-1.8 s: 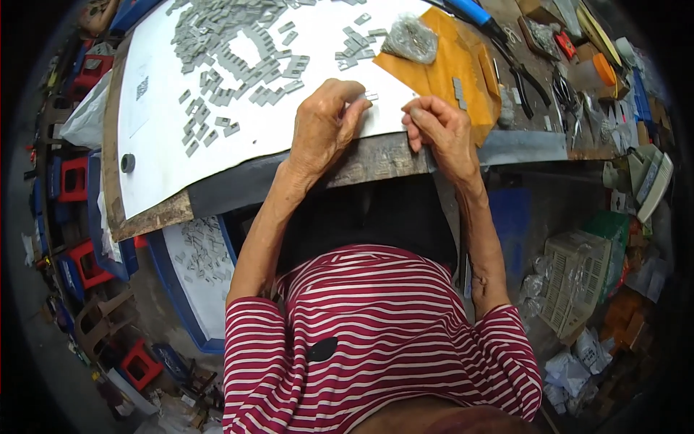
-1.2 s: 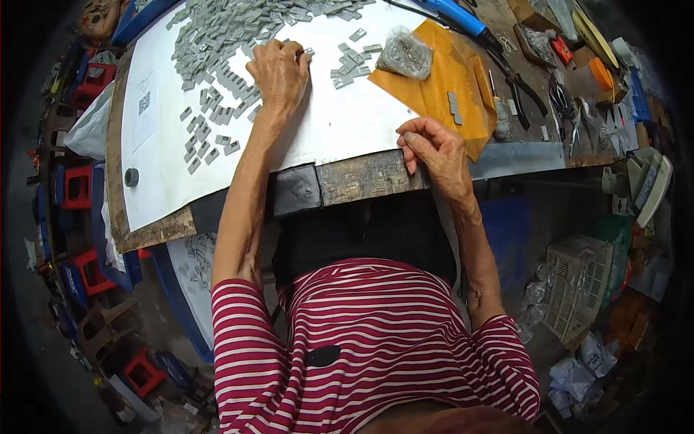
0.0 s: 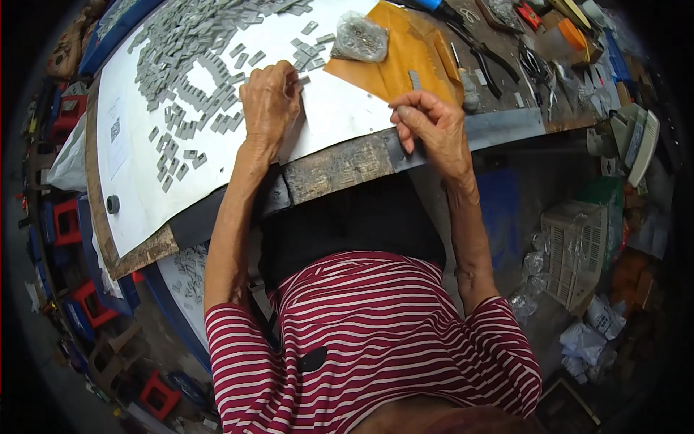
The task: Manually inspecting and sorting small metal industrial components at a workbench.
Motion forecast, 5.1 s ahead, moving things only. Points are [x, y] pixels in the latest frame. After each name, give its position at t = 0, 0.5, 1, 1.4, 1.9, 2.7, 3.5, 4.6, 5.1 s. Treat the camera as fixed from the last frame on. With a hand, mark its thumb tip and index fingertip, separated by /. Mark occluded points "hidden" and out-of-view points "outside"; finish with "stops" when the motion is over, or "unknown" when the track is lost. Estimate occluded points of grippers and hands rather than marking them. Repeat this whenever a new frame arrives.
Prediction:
small gray rectangular component: [304, 81] [321, 91] [326, 106] [326, 108] [325, 105] [344, 115] [347, 120] [340, 117] [346, 118]
tiny metal insert: hidden hidden hidden hidden hidden [379, 93] [357, 113] [362, 119] [356, 128]
left hand: [295, 85]/[292, 79] [313, 100]/[314, 85] [319, 112]/[322, 101] [320, 114]/[322, 105] [320, 112]/[323, 102] [336, 116]/[343, 110] [341, 124]/[351, 113] [333, 113]/[335, 110] [342, 126]/[341, 118]
right hand: [402, 109]/[394, 106] [424, 68]/[422, 64] [419, 69]/[421, 64] [420, 69]/[420, 65] [425, 67]/[428, 64] [391, 91]/[385, 92] [365, 111]/[361, 109] [371, 119]/[364, 113] [365, 129]/[359, 124]

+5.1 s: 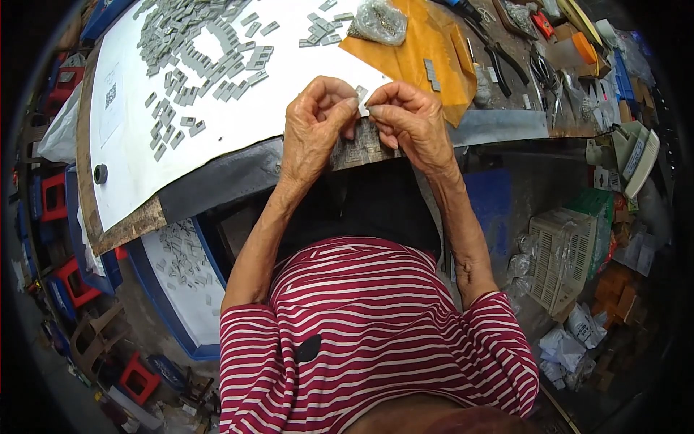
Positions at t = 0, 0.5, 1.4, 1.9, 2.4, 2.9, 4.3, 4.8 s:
small gray rectangular component: [360, 94] [361, 111] [360, 116] [360, 106] [354, 101] [307, 50] hidden hidden
left hand: [353, 103]/[353, 95] [349, 109]/[357, 107] [351, 112]/[357, 105] [354, 111]/[355, 98] [350, 108]/[347, 95] [304, 54]/[302, 47] [318, 36]/[304, 31] [320, 33]/[308, 34]
right hand: [377, 108]/[371, 103] [375, 110]/[373, 103] [368, 116]/[366, 111] [374, 99]/[369, 98] [369, 93]/[362, 91] [368, 92]/[362, 90] [364, 99]/[356, 95] [388, 89]/[381, 86]

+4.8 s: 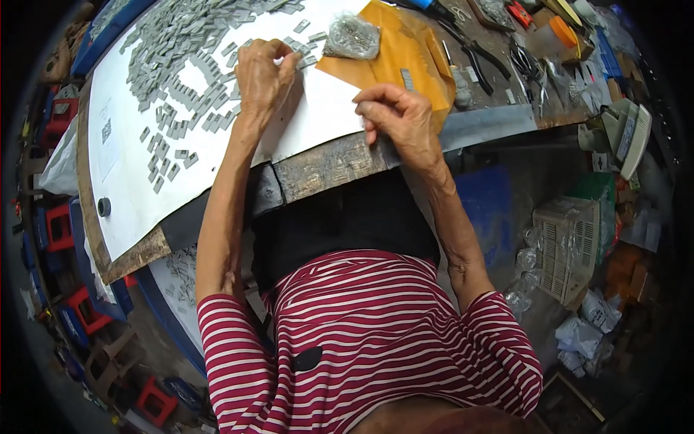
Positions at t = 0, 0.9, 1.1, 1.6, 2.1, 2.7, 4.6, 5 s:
small gray rectangular component: [295, 55] [324, 101] [325, 104] [330, 107] [334, 108] [333, 115] stops
left hand: [297, 56]/[287, 57] [325, 106]/[321, 105] [325, 108]/[324, 106] [331, 112]/[330, 110] [333, 111]/[332, 113] [334, 117]/[333, 117] stops
right hand: [367, 105]/[359, 102] [408, 69]/[411, 66] [409, 69]/[413, 67] [410, 69]/[410, 66] [410, 69]/[412, 64] [415, 71]/[413, 65] stops

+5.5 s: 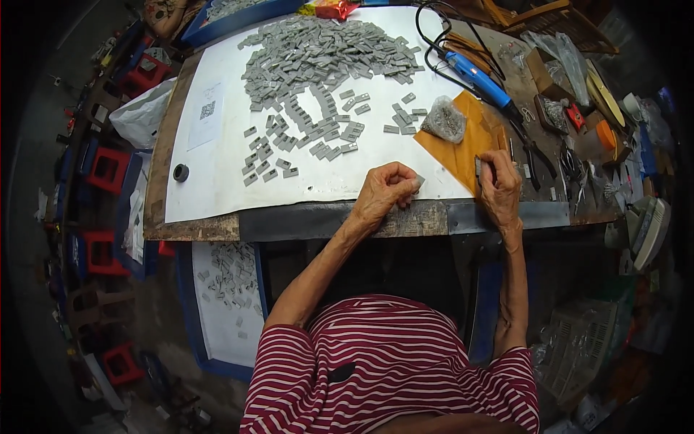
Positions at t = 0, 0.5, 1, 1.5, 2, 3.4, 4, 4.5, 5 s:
right hand: [489, 165]/[486, 158] [437, 184]/[436, 179] [437, 182]/[436, 178] [436, 181]/[436, 178] [436, 178]/[437, 175] [440, 183]/[439, 180] stops

